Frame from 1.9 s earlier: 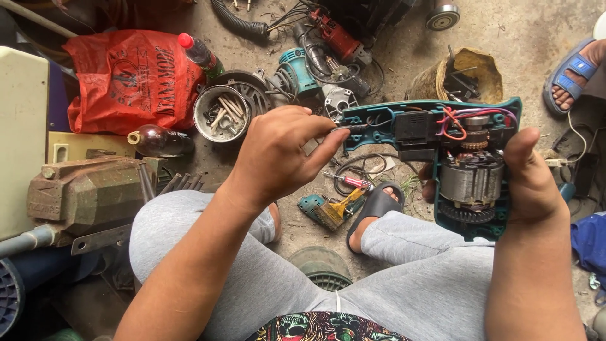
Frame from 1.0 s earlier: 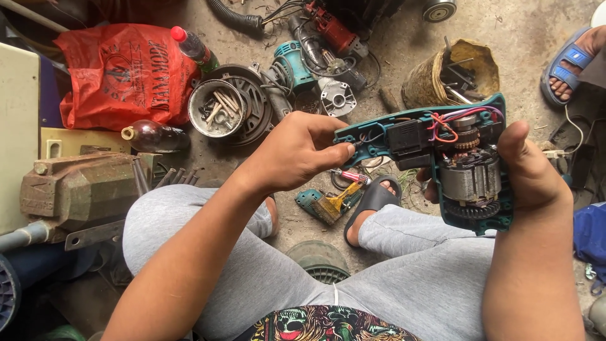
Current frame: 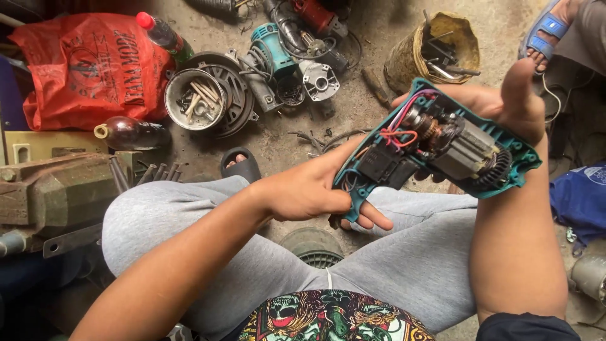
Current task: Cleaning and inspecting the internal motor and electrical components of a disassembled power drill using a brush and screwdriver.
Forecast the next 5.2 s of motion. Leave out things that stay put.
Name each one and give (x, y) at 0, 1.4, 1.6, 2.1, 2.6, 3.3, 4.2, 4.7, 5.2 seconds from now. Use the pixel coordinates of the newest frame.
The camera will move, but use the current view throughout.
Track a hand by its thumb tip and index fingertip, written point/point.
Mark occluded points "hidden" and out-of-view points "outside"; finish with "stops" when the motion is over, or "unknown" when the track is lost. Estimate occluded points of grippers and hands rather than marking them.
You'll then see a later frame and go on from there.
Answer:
opened teal power drill: (431, 147) (315, 42) (306, 28) (320, 32) (332, 62) (338, 69) (329, 74) stops
left hand: (341, 205)/(389, 141) (240, 160)/(245, 28) (231, 138)/(229, 15) (260, 160)/(251, 19) (281, 173)/(279, 39) (295, 160)/(290, 54) (263, 109)/(294, 56) stops
right hand: (525, 65)/(406, 105) (336, 141)/(342, 139) (335, 137)/(340, 132) (349, 126)/(350, 116) (339, 219)/(324, 200) (302, 192)/(297, 174) (301, 189)/(285, 170) stops

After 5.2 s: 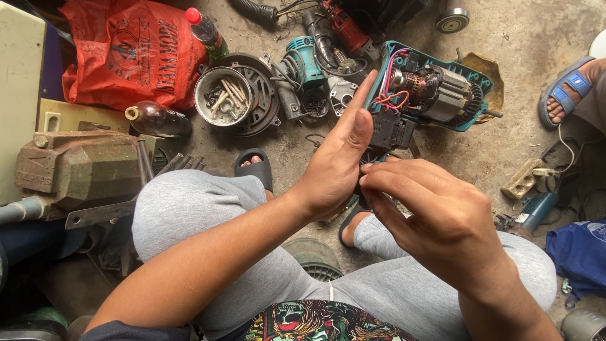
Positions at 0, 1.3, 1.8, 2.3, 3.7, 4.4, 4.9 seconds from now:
right hand: (371, 194)/(367, 177) (377, 189)/(371, 163) (377, 189)/(369, 169) (393, 183)/(383, 163) (379, 192)/(381, 177) (367, 189)/(375, 172) (371, 188)/(373, 178)

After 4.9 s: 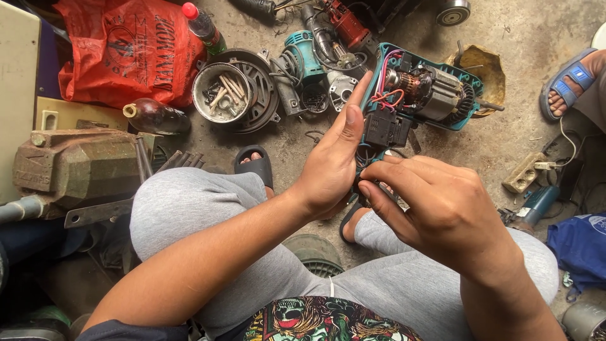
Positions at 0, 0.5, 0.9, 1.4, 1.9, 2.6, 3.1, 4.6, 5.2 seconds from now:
left hand: (352, 109)/(373, 71) (354, 109)/(373, 74) (353, 108)/(372, 72) (352, 108)/(372, 72) (357, 111)/(372, 74) (350, 106)/(369, 69) (347, 101)/(361, 62) (350, 104)/(367, 66) (351, 104)/(369, 66)
right hand: (369, 185)/(370, 176) (361, 185)/(366, 172) (363, 188)/(370, 173) (364, 179)/(370, 177) (370, 186)/(373, 178) (422, 184)/(409, 177) (374, 214)/(380, 196) (387, 197)/(384, 184) (386, 189)/(380, 171)

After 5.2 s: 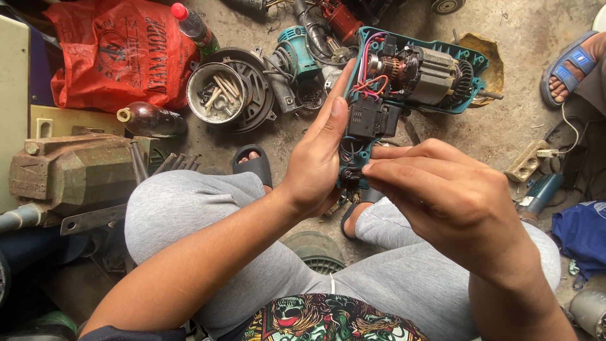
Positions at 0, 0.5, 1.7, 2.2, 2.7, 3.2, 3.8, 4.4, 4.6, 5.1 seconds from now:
left hand: (338, 100)/(357, 60) (342, 102)/(360, 62) (339, 97)/(363, 66) stops
right hand: (379, 186)/(370, 167) (383, 188)/(363, 168) (373, 171)/(362, 161) (361, 175)/(364, 165) (356, 176)/(354, 169) (357, 177)/(361, 158) (372, 189)/(370, 176) (375, 185)/(368, 171) (368, 187)/(371, 175) (371, 193)/(361, 170)

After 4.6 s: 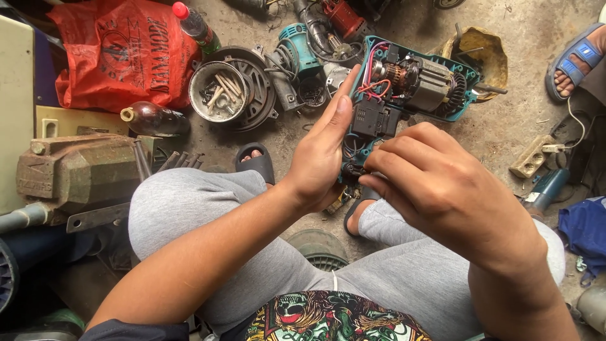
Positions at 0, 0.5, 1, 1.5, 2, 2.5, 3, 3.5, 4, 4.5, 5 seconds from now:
opened teal power drill: (404, 88) (405, 87) (407, 88) (404, 84) (388, 66) (399, 65) (414, 86) (391, 118) (347, 115) (309, 96) (300, 96)
small black cord clamp: (351, 170) (351, 168) (352, 170) (352, 172) (346, 165) (358, 171) (363, 185) (382, 210) (380, 199) (373, 179) (374, 175)
left hand: (343, 100)/(364, 66) (346, 102)/(363, 65) (348, 104)/(363, 66) (346, 104)/(360, 62) (333, 95)/(344, 50) (332, 99)/(364, 66) (338, 118)/(367, 84) (297, 86)/(363, 92) (288, 94)/(346, 78) (247, 99)/(310, 39) (235, 104)/(297, 35)
right hand: (367, 182)/(369, 170) (369, 188)/(359, 165) (354, 180)/(356, 177) (375, 187)/(369, 172) (410, 153)/(414, 152) (416, 103)/(395, 98) (495, 92)/(444, 56) (482, 83)/(422, 71) (399, 85)/(402, 50) (378, 185)/(384, 175) (371, 195)/(375, 187)

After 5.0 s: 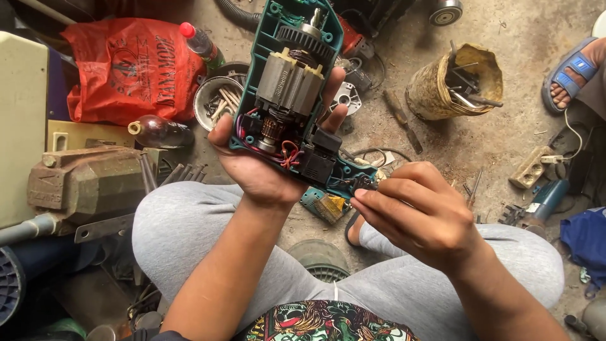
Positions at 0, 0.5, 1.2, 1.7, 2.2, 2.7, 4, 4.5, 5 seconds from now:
opened teal power drill: (289, 108) (286, 110) (299, 117) (295, 114) (295, 118) (293, 120) (288, 107) stops
left hand: (226, 116)/(286, 51) (229, 118)/(282, 53) (239, 120)/(302, 61) (236, 119)/(296, 61) (231, 126)/(297, 59) (230, 131)/(300, 63) (232, 113)/(289, 63) stops
right hand: (357, 203)/(360, 195) (361, 205)/(362, 196) (374, 203)/(373, 190) (372, 199)/(368, 182) (376, 201)/(372, 188) (366, 192)/(372, 179) (357, 224)/(360, 183) (361, 188)/(365, 181) (359, 222)/(367, 189)

